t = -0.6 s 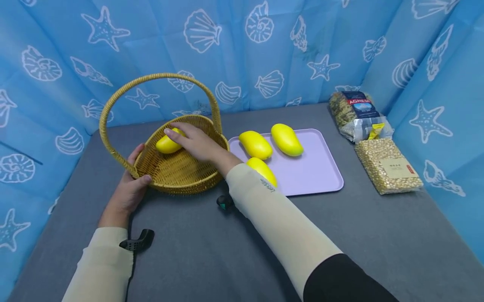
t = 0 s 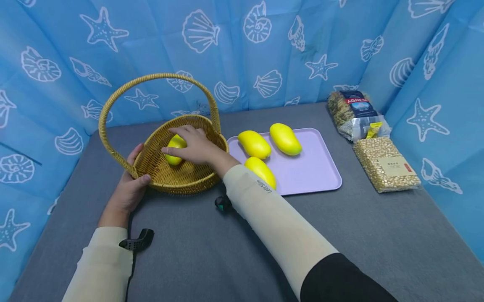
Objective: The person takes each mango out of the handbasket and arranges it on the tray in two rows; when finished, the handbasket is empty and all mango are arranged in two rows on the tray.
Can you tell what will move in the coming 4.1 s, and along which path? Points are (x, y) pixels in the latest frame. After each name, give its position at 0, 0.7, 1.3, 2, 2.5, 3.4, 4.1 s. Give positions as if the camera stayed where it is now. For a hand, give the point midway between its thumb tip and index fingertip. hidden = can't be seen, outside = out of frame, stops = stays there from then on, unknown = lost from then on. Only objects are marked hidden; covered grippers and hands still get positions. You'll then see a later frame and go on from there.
yellow mango: (176, 149) (182, 153) (179, 151) (172, 145) (184, 144) (259, 156) (294, 160)
right hand: (170, 140) (180, 150) (183, 151) (176, 145) (187, 144) (263, 155) (299, 157)

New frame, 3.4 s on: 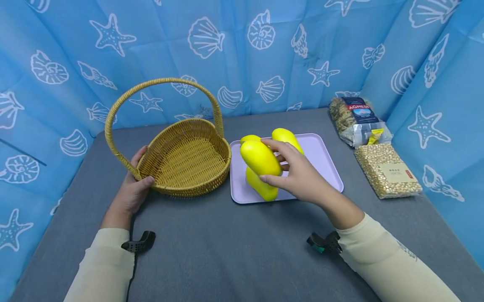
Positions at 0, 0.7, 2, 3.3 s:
yellow mango: (261, 159) (296, 164) (294, 169) (295, 172)
right hand: (266, 159) (301, 162) (299, 168) (303, 163)

